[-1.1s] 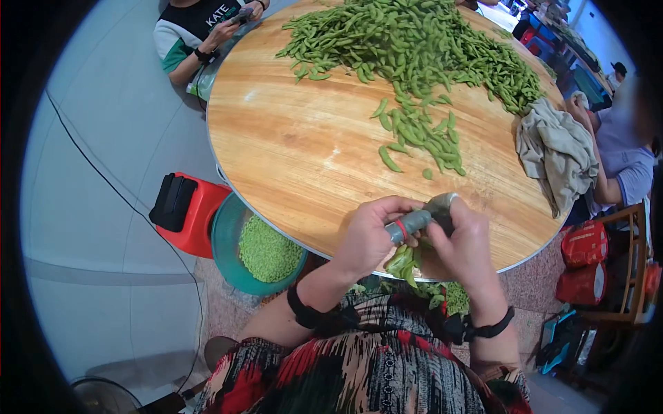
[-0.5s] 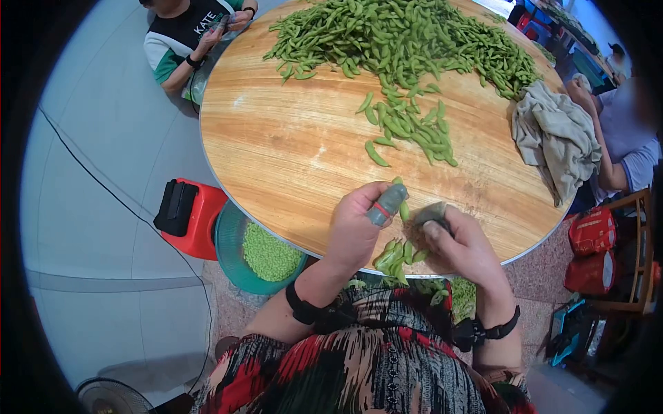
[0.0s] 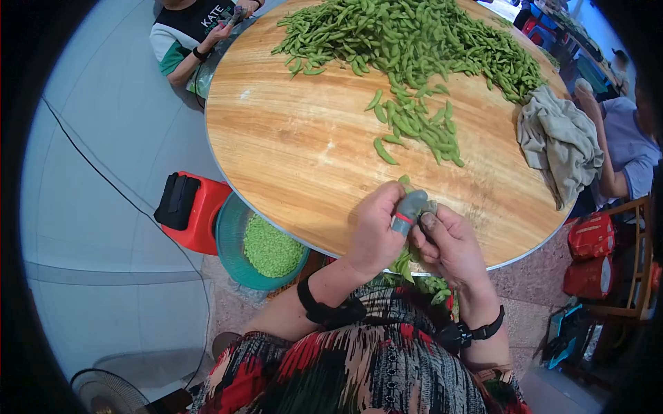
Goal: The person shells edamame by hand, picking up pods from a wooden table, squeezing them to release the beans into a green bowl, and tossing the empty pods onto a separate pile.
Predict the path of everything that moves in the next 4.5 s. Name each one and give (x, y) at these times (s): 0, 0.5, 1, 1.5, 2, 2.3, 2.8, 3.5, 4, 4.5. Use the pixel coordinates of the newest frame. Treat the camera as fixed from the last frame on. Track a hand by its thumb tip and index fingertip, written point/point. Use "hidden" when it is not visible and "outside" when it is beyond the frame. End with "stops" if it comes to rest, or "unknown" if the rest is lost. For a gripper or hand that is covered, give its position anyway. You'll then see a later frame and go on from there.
green edamame pod: (414, 200) (415, 198) (427, 202) (405, 238) (408, 240) (403, 240) (350, 207) hidden hidden hidden
green edamame pod: (383, 152) (383, 152) (383, 152) (383, 152) (383, 152) (383, 152) (383, 152) (418, 202) (419, 208) (421, 214)
left hand: (418, 201)/(417, 202) (430, 212)/(426, 207) (415, 211)/(422, 198) (407, 224)/(409, 219) (402, 219)/(405, 216) (393, 224)/(398, 222) (346, 187)/(350, 187) (415, 246)/(421, 206) (415, 190)/(421, 190) (420, 198)/(424, 206)
right hand: (426, 215)/(418, 232) (432, 212)/(427, 215) (436, 217)/(430, 223) (415, 246)/(411, 249) (415, 229)/(405, 236) (412, 232)/(402, 237) (395, 209)/(401, 200) (424, 213)/(422, 217) (435, 214)/(428, 235) (424, 218)/(418, 229)

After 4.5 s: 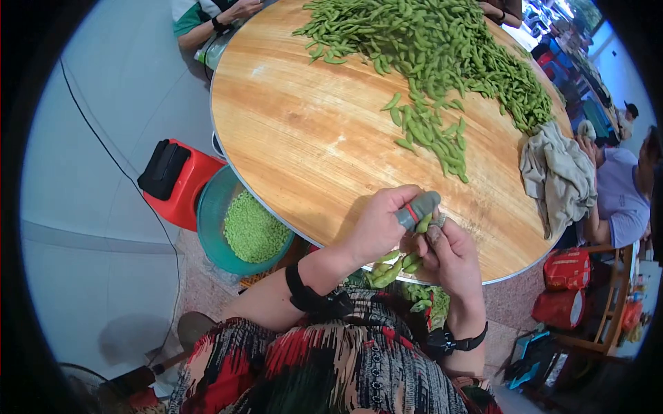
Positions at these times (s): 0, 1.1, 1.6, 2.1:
green edamame pod: (424, 223) (433, 212) (420, 217) (428, 188)
left hand: (432, 207)/(432, 216) (427, 224)/(427, 174) (420, 207)/(434, 180) (423, 199)/(429, 193)
right hand: (429, 227)/(422, 237) (443, 189)/(433, 190) (439, 200)/(444, 189) (448, 194)/(444, 188)

